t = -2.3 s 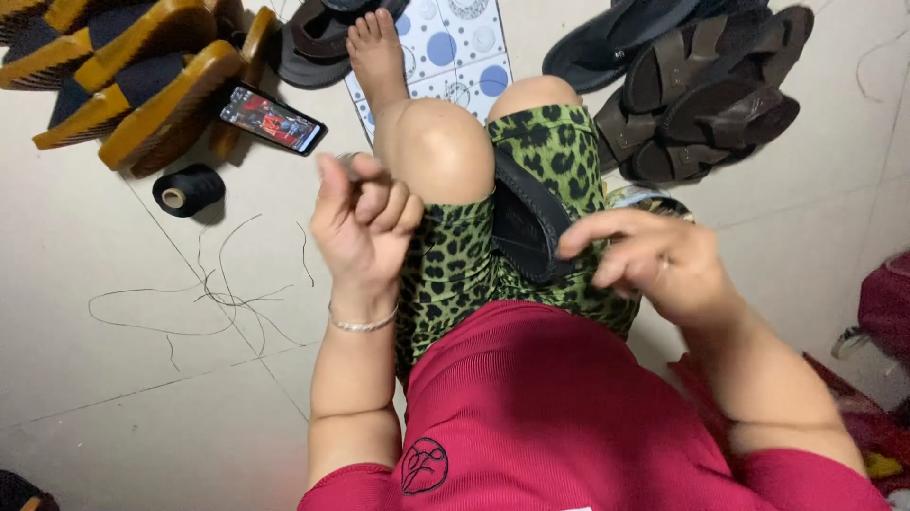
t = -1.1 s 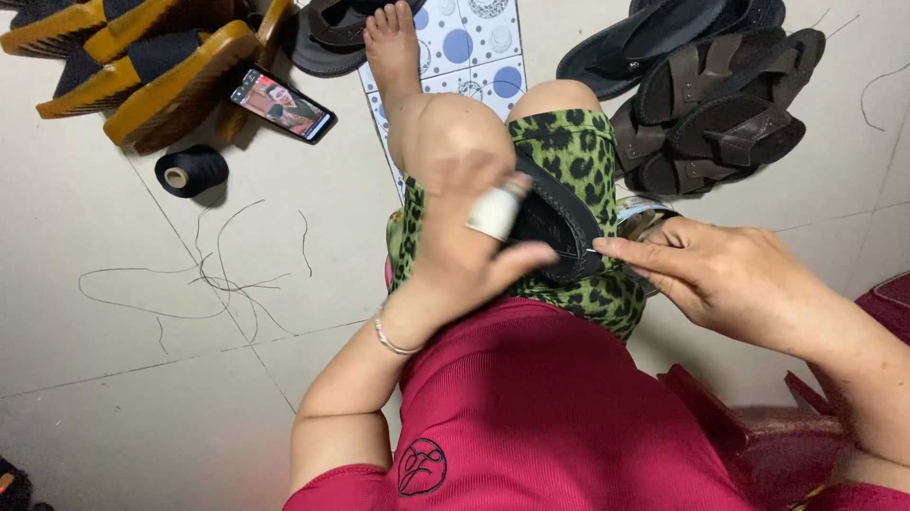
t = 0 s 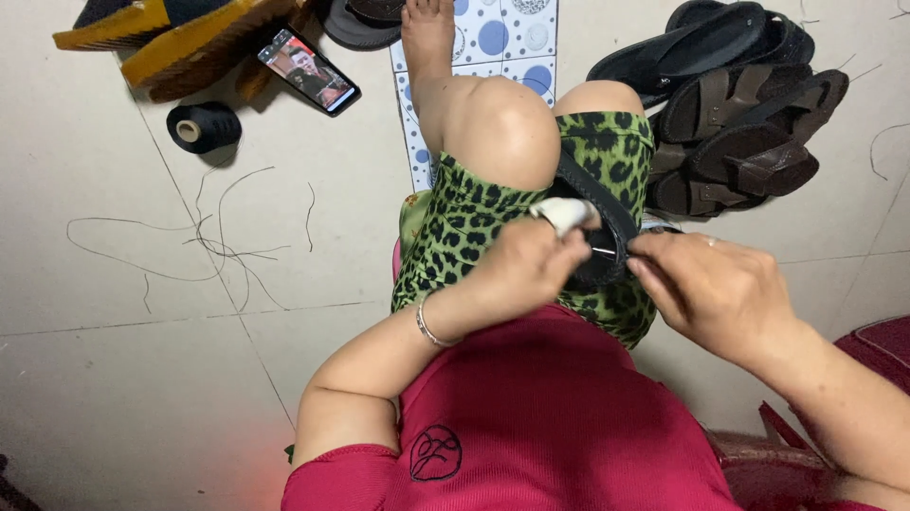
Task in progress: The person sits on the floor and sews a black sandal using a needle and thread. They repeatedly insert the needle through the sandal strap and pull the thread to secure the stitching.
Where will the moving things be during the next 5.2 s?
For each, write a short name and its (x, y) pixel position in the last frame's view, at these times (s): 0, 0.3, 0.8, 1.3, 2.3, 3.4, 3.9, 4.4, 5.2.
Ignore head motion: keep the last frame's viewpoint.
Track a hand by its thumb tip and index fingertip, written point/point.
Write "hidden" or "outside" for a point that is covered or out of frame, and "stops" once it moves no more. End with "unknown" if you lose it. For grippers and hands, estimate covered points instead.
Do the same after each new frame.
black sandal: (594, 216) (598, 224) (601, 208) (596, 225) (596, 225) (561, 136) (581, 163) (582, 157) (565, 162)
sewing awl needle: (614, 254) (749, 279) (665, 289) hidden hidden hidden (623, 263) (611, 260) (595, 257)
black sewing thread: (594, 253) (671, 264) (612, 276) (582, 285) (612, 245) (378, 203) hidden hidden hidden
left hand: (588, 250)/(598, 231) (577, 225)/(596, 189) (576, 248)/(581, 212) (555, 289)/(549, 287) (608, 264)/(602, 234) (325, 182)/(349, 190) (571, 280)/(558, 188) (598, 282)/(594, 186) (588, 283)/(578, 224)
right hand: (640, 263)/(643, 246) (736, 298)/(721, 244) (635, 289)/(617, 271) (799, 176)/(805, 158) (654, 259)/(621, 281) (584, 208)/(590, 173) (653, 290)/(625, 252) (654, 284)/(617, 256) (606, 268)/(615, 253)

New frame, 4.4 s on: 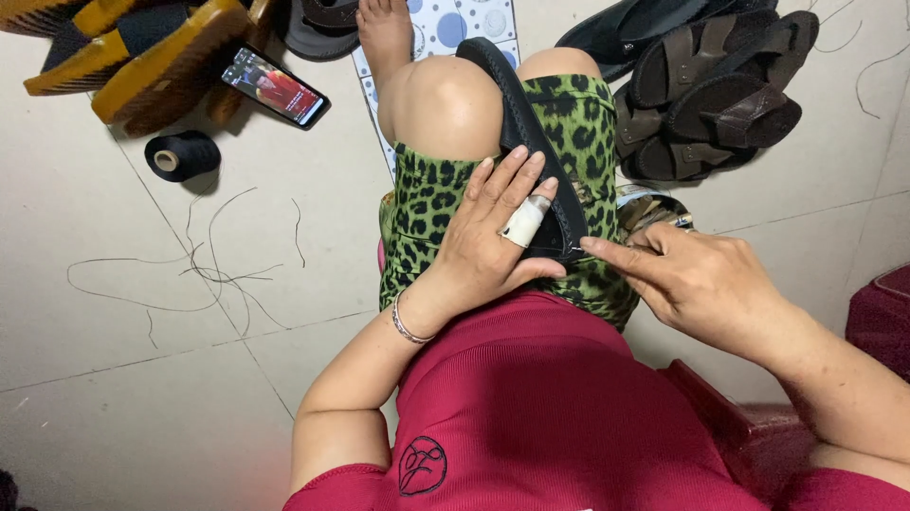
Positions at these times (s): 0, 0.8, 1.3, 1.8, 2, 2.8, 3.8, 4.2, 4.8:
black sandal: (537, 153) (522, 161) (521, 166) (519, 169) (523, 168) (526, 165) (548, 184) (533, 171) (532, 186)
sewing awl needle: (586, 250) (568, 249) (569, 245) (580, 248) (571, 246) (569, 245) (558, 249) (565, 256) hidden
black sewing thread: hidden hidden (548, 249) (388, 234) (545, 249) (550, 250) hidden hidden hidden
left hand: (574, 273)/(553, 180) (562, 275)/(543, 219) (546, 276)/(527, 260) (539, 286)/(546, 275) (553, 279)/(519, 273) (551, 282)/(530, 272) (540, 301)/(542, 297) (542, 266)/(545, 234) (556, 252)/(553, 217)
right hand: (632, 269)/(589, 245) (581, 259)/(587, 243) (587, 256)/(607, 246) (589, 261)/(601, 245) (588, 259)/(600, 247) (583, 256)/(596, 241) (571, 259)/(585, 248) (591, 265)/(583, 244) (606, 252)/(604, 275)

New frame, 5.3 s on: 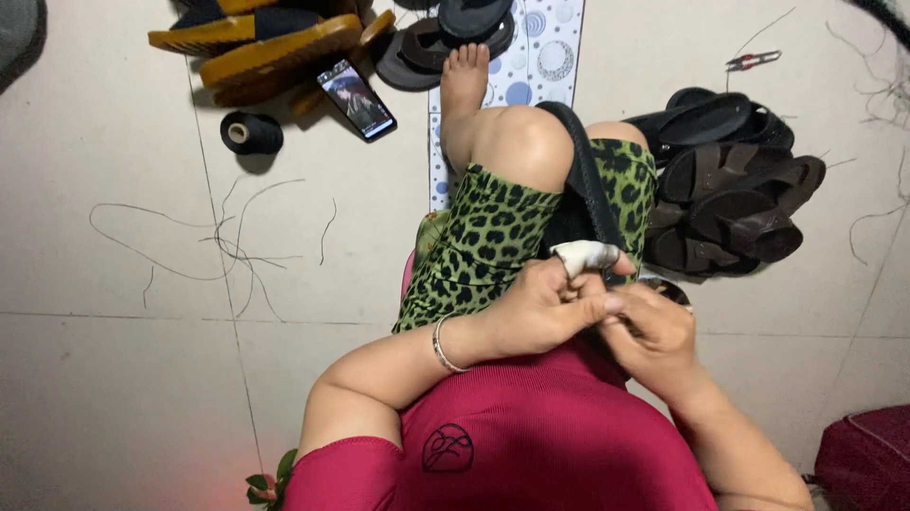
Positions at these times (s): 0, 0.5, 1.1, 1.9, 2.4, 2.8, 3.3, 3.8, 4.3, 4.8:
sewing awl needle: hidden (746, 231) (701, 261) (612, 289) (621, 294) (617, 287) (610, 280) (619, 279) (652, 283) hidden
black sewing thread: hidden (656, 276) (570, 270) (570, 283) hidden hidden hidden hidden (639, 285) (607, 274)
left hand: (611, 300)/(619, 262) (563, 305)/(555, 292) (464, 170)/(497, 190) (424, 191)/(406, 172) (606, 303)/(597, 226) (608, 303)/(602, 226) (586, 310)/(593, 304) (592, 292)/(598, 273) (593, 269)/(606, 238) (580, 251)/(590, 233)
right hand: (606, 307)/(600, 307) (751, 262)/(760, 238) (680, 261)/(668, 304) (645, 316)/(617, 280) (676, 322)/(621, 287) (631, 307)/(627, 279) (637, 300)/(632, 282) (664, 300)/(630, 274) (670, 284)/(667, 308) (644, 274)/(635, 292)

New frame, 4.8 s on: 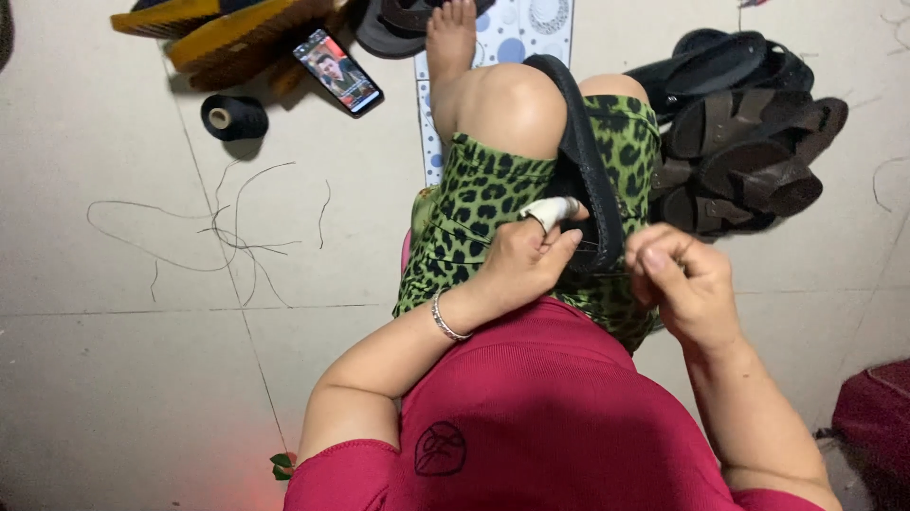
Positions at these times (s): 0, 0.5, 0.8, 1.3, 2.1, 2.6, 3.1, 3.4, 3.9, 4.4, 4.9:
black sandal: (586, 168) (585, 159) (588, 187) (588, 187) (588, 187) (589, 173) (582, 163) (587, 168) (595, 169) (605, 174) (599, 169)
sewing awl needle: hidden hidden hidden hidden (648, 265) (623, 271) (609, 267) (609, 260) (628, 261) (687, 279) (679, 298)
black sewing thread: (604, 258) (603, 254) (593, 268) (580, 257) (575, 269) hidden hidden hidden hidden (646, 281) (645, 292)
left hand: (575, 235)/(585, 214) (587, 250)/(600, 229) (548, 293)/(510, 299) (427, 145)/(471, 150) (365, 173)/(346, 172) (611, 287)/(594, 201) (605, 285)/(594, 200) (586, 262)/(573, 240) (604, 275)/(614, 245) (596, 251)/(608, 212) (590, 248)/(576, 254)
right hand: (645, 256)/(636, 276) (625, 255)/(621, 265) (895, 190)/(900, 190) (682, 300)/(658, 327) (674, 294)/(642, 252) (671, 295)/(625, 260) (631, 280)/(631, 262) (634, 271)/(634, 252) (669, 285)/(646, 255) (677, 281)/(665, 283) (655, 302)/(628, 289)

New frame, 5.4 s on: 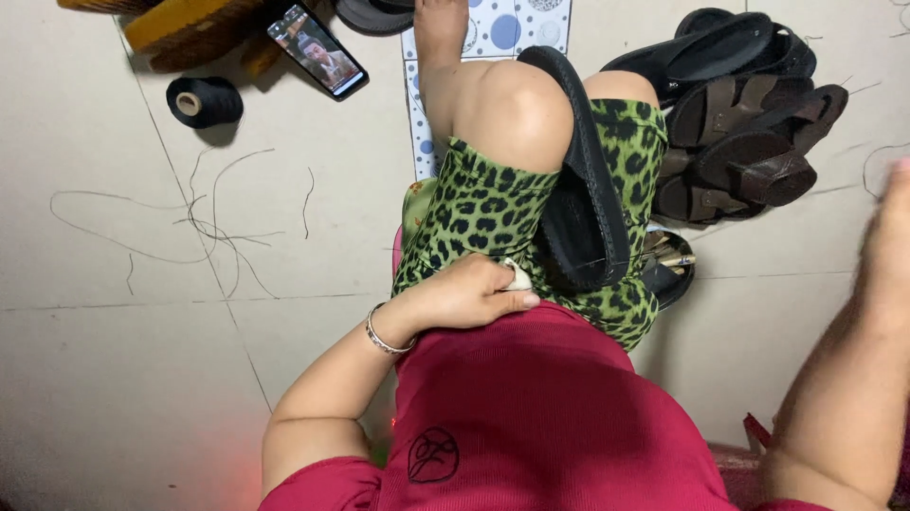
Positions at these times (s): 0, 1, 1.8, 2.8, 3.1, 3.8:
black sandal: (583, 176) (583, 176) (583, 176) (570, 154) (564, 148) (568, 146)
sewing awl needle: hidden hidden (611, 251) (596, 248) (603, 241) (721, 250)
black sewing thread: (597, 261) (515, 133) (563, 247) (474, 249) (444, 249) (659, 237)
left hand: (540, 298)/(491, 302) (593, 238)/(595, 203) (533, 221)/(484, 148) (579, 265)/(571, 214) (579, 289)/(595, 274) (599, 243)/(590, 189)
right hand: (873, 165)/(881, 145) (674, 243)/(647, 262) (655, 272)/(615, 242) (617, 261)/(615, 236) (621, 255)/(620, 229) (728, 260)/(720, 198)

